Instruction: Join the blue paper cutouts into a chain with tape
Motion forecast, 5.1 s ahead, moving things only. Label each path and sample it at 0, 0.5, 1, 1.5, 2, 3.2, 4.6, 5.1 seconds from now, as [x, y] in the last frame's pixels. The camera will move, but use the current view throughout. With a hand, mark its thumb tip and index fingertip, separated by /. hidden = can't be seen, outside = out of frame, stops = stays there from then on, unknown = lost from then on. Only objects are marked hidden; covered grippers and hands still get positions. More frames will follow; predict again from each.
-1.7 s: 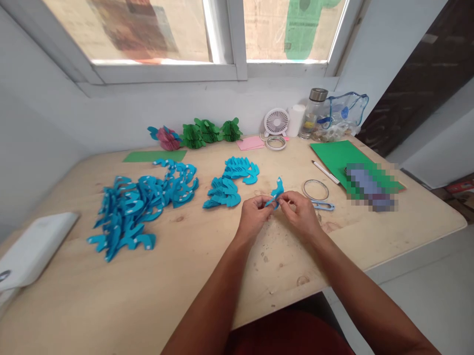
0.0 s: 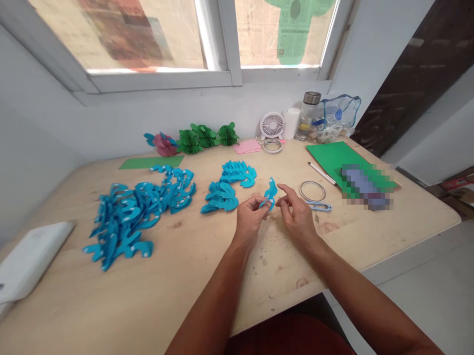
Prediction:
blue paper cutout: [270, 195] [279, 195] [274, 199] [243, 194] [137, 208] hidden hidden hidden
blue paper cutout: hidden hidden hidden hidden hidden [267, 201] [266, 212] [266, 213]
left hand: [272, 203]/[271, 207] [279, 207]/[277, 206] [277, 204]/[272, 208] [247, 187]/[243, 193] [144, 208]/[136, 201] [262, 219]/[264, 215] [265, 206]/[263, 208] [266, 207]/[263, 207]
right hand: [283, 204]/[276, 189] [278, 201]/[282, 206] [276, 203]/[277, 209] [277, 200]/[274, 202] [276, 203]/[272, 207] [274, 205]/[270, 212] [298, 200]/[294, 201] [297, 200]/[296, 204]

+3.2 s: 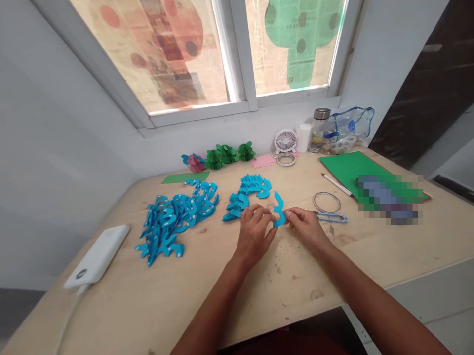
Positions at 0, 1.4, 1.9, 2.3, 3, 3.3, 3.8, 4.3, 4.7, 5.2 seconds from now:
blue paper cutout: [279, 210] [279, 221] [279, 222] [280, 222] [284, 227] [285, 229] stops
left hand: [275, 227]/[277, 223] [278, 215]/[276, 216] [279, 215]/[277, 216] [279, 215]/[278, 217] [284, 222]/[284, 225] [284, 224]/[285, 227] [288, 221]/[287, 224] stops
right hand: [286, 214]/[283, 221] [311, 210]/[308, 211] [310, 210]/[310, 214] [311, 209]/[311, 213] [288, 217]/[289, 219] [290, 219]/[290, 221] stops

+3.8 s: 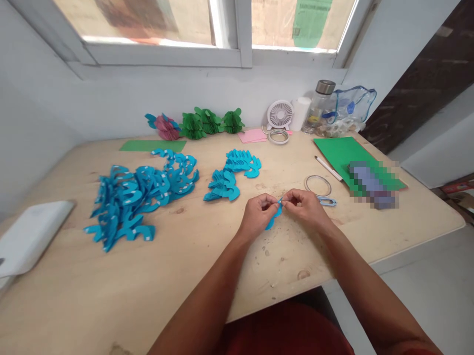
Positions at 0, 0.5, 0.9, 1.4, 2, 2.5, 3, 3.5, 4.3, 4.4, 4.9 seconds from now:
blue paper cutout: [276, 214] [275, 216] [275, 216] [276, 216] [276, 214] [281, 204] [280, 204] stops
right hand: [284, 204]/[283, 206] [284, 205]/[283, 207] [285, 205]/[283, 207] [284, 205]/[282, 207] [285, 198]/[283, 203] [301, 187]/[295, 191] [302, 192]/[299, 195] [299, 193]/[299, 196] [300, 194]/[297, 196] [300, 194]/[298, 196] [301, 190]/[299, 193]

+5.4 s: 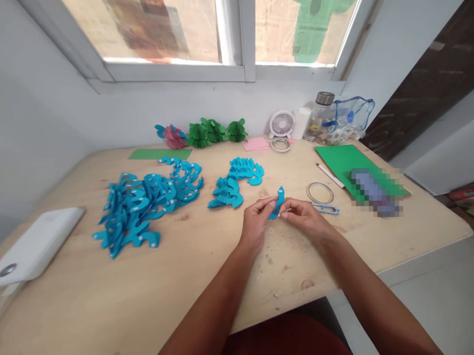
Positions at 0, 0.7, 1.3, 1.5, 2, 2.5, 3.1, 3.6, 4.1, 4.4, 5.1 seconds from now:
left hand: [277, 203]/[278, 198] [284, 213]/[286, 211] [281, 207]/[281, 209] [278, 206]/[279, 209] [279, 207]/[280, 211] [280, 209]/[282, 213] [281, 210]/[282, 213] [281, 212]/[282, 213] [278, 210]/[279, 212] [279, 210]/[280, 211] [282, 211]/[282, 212]
right hand: [282, 216]/[282, 217] [288, 206]/[287, 207] [286, 209]/[284, 211] [286, 209]/[284, 211] [285, 211]/[285, 214] [286, 211]/[284, 214] [285, 211]/[283, 214] [286, 212]/[282, 214] [286, 210]/[281, 212] [287, 208]/[280, 210] [284, 208]/[288, 214]

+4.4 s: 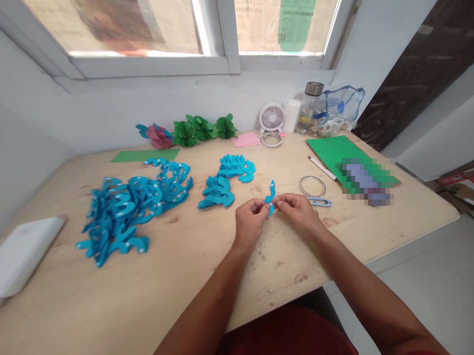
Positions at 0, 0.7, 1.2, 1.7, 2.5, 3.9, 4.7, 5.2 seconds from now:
thin roll of white tape: [312, 186] [312, 186] [312, 186] [312, 186] [307, 177] [264, 190] [282, 208] [280, 209]
left hand: [270, 206]/[271, 207] [273, 207]/[274, 208] [272, 206]/[272, 203] [270, 208]/[272, 204] [254, 202]/[257, 194] [271, 207]/[275, 205] [269, 209]/[267, 196] [278, 207]/[280, 196]
right hand: [278, 204]/[272, 206] [275, 204]/[279, 209] [283, 193]/[280, 202] [282, 195]/[281, 206] [307, 184]/[306, 187] [278, 194]/[276, 192] [294, 188]/[288, 193] [292, 192]/[283, 198]

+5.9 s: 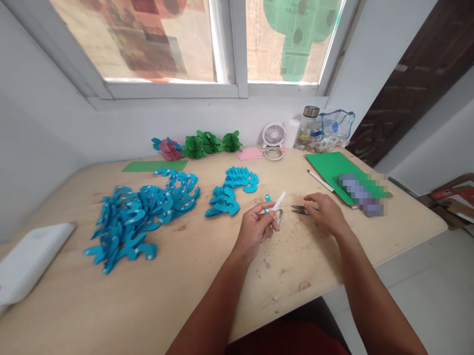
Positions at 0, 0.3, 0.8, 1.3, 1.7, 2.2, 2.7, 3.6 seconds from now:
light blue thread snips: [306, 210] [307, 209] [311, 204] [297, 210] [299, 211] [301, 212] [301, 209] [300, 202]
right hand: [307, 206]/[303, 202] [310, 213]/[307, 209] [308, 202]/[309, 205] [297, 201]/[284, 213] [297, 202]/[287, 214] [298, 203]/[287, 215] [298, 203]/[289, 215] [297, 205]/[291, 212]

